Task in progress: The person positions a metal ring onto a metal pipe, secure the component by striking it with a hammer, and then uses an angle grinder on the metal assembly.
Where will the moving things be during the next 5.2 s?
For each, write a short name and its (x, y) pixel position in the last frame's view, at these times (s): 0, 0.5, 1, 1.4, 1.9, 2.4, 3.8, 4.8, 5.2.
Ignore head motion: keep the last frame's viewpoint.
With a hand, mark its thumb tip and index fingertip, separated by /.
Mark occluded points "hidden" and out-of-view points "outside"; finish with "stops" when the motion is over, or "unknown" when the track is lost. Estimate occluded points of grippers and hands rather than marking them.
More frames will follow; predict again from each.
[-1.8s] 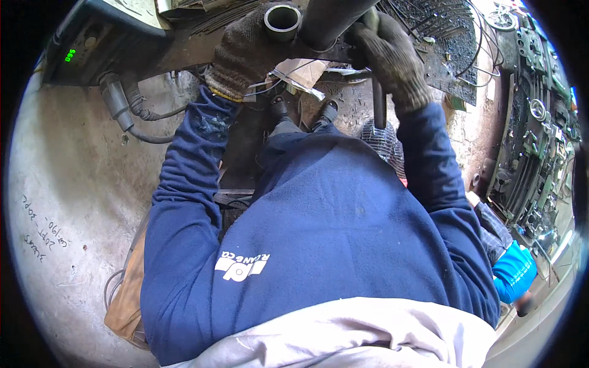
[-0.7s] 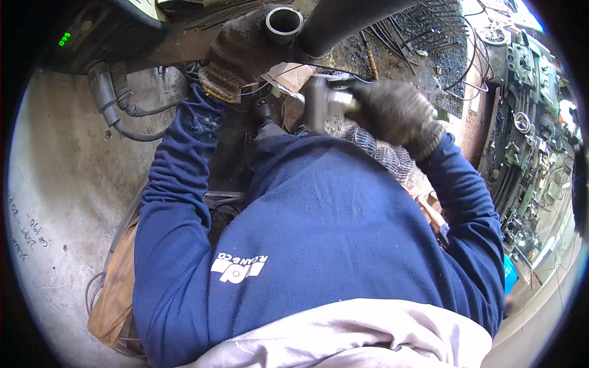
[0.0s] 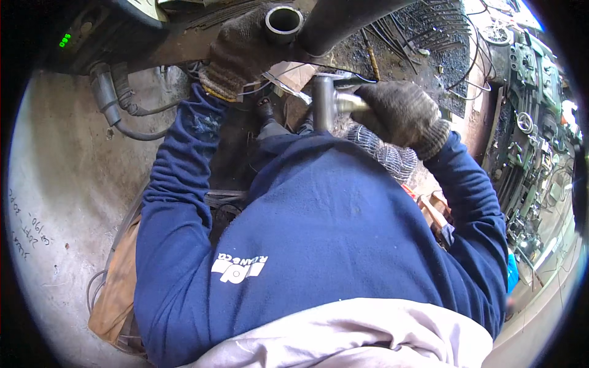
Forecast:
metal hammer: (342, 104) (342, 88) (339, 113) (341, 85) (337, 131) (343, 118) (358, 73) (354, 72) (392, 88)
right hand: (356, 118)/(362, 98) (353, 108)/(369, 93) (353, 126)/(364, 105) (350, 103)/(370, 90) (350, 125)/(365, 107) (351, 123)/(371, 107) (338, 26)/(335, 29) (341, 24)/(336, 27) (385, 106)/(390, 81)

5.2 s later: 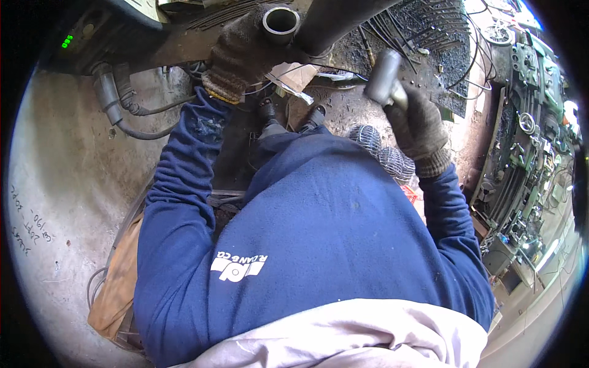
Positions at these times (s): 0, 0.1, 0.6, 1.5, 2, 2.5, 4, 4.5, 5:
metal hammer: (390, 86) (363, 101) (346, 111) (355, 116) (359, 80) (352, 94) (345, 98) (348, 110) (345, 99)
right hand: (383, 104)/(389, 79) (369, 114)/(375, 84) (361, 115)/(363, 88) (366, 113)/(376, 95) (367, 101)/(382, 82) (362, 100)/(378, 80) (359, 109)/(372, 86) (359, 112)/(374, 92) (353, 110)/(369, 92)

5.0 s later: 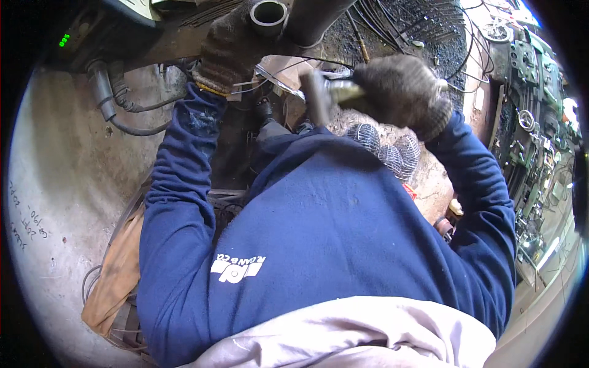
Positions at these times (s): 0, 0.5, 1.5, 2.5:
metal hammer: (339, 92) (342, 79) (332, 78) (382, 7)
right hand: (347, 103)/(363, 84) (348, 99)/(365, 77) (339, 101)/(361, 88) (390, 29)/(398, 18)

